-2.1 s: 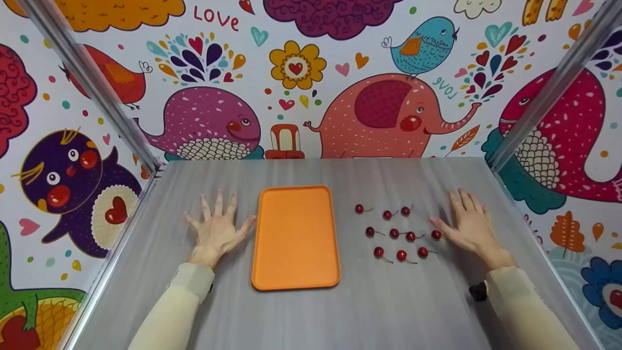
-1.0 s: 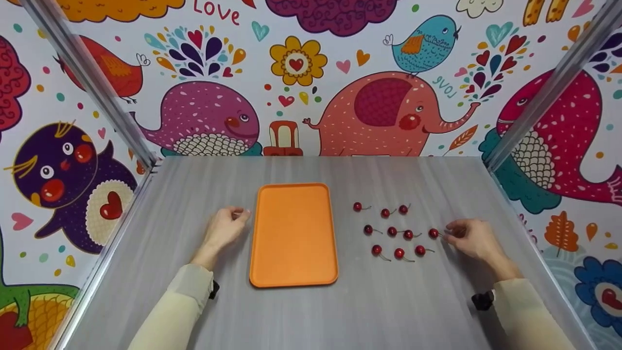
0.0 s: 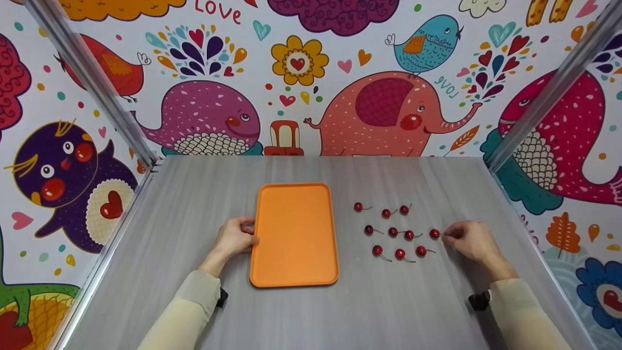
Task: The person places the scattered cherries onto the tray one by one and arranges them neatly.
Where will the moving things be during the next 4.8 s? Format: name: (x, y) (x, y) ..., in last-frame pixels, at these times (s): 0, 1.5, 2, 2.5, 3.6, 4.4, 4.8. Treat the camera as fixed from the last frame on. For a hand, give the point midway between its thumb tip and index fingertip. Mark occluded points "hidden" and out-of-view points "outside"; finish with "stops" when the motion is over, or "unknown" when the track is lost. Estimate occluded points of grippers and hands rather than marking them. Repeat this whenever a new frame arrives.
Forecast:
red cherry with stem: (434, 233) (430, 224) (408, 214) (384, 205) (344, 195) (307, 195) (293, 193)
right hand: (442, 242) (439, 232) (418, 221) (395, 213) (354, 201) (317, 199) (302, 196)

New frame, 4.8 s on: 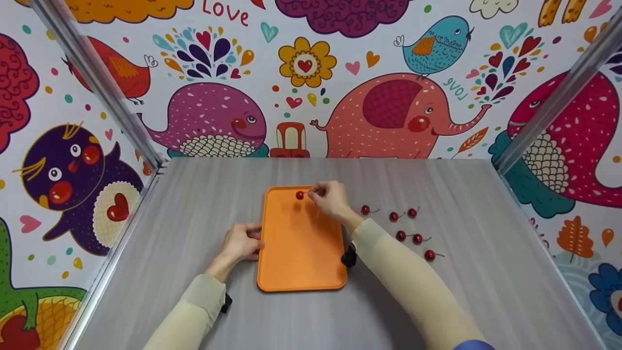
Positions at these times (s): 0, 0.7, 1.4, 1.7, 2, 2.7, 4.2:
red cherry with stem: (299, 195) (280, 201) stops
right hand: (309, 199) (288, 204) (286, 204) (285, 204) (285, 204) (286, 201) (343, 204)

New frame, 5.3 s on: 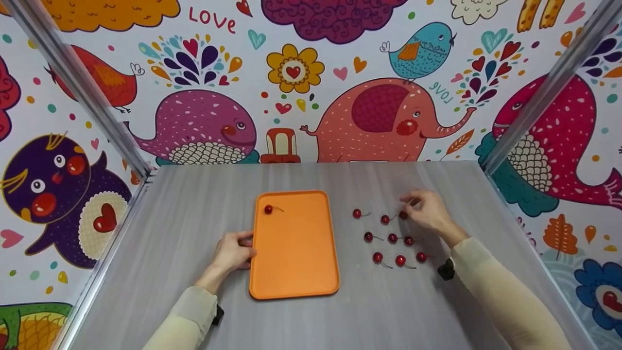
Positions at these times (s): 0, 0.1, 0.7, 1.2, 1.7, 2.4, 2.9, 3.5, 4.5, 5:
red cherry with stem: (402, 215) (402, 215) (402, 215) (400, 216) (401, 213) (403, 211) (396, 204) (382, 197) (338, 200) (319, 200)
right hand: (402, 209) (407, 210) (407, 218) (404, 222) (407, 222) (410, 217) (406, 209) (392, 206) (348, 206) (329, 207)

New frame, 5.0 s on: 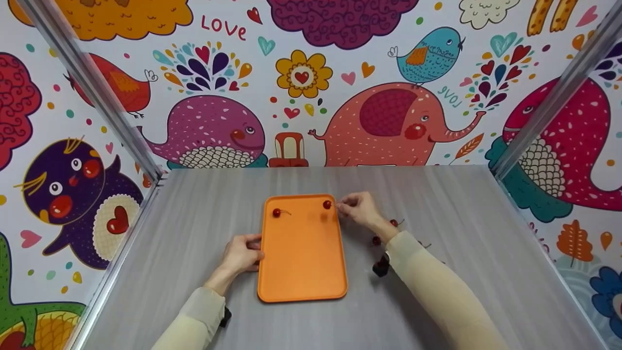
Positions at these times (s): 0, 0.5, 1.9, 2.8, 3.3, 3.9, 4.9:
red cherry with stem: (327, 204) (312, 207) (295, 211) stops
right hand: (337, 211) (321, 213) (303, 216) (311, 210) (334, 210) (359, 216) (414, 234)

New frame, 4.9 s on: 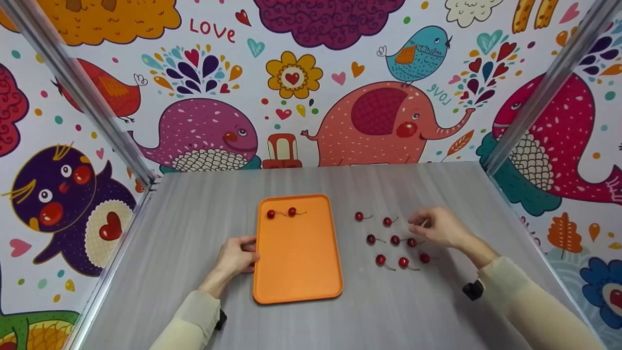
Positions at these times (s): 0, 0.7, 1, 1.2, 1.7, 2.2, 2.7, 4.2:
red cherry with stem: (425, 258) (425, 258) (423, 257) (421, 254) (420, 251) (426, 248) (426, 237) (376, 214)
right hand: (408, 231) (428, 258) (426, 262) (426, 261) (425, 260) (435, 259) (435, 246) (387, 225)

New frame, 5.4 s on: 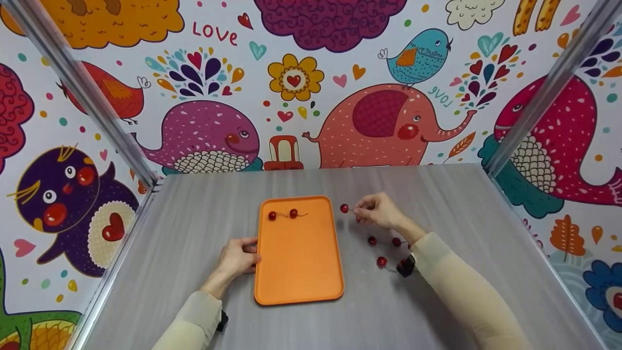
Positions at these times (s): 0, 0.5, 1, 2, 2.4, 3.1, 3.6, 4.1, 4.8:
red cherry with stem: (344, 208) (334, 206) (317, 207) stops
right hand: (354, 216) (343, 215) (326, 216) (321, 217) (321, 216) (324, 216) (340, 215) (351, 223) (378, 230)

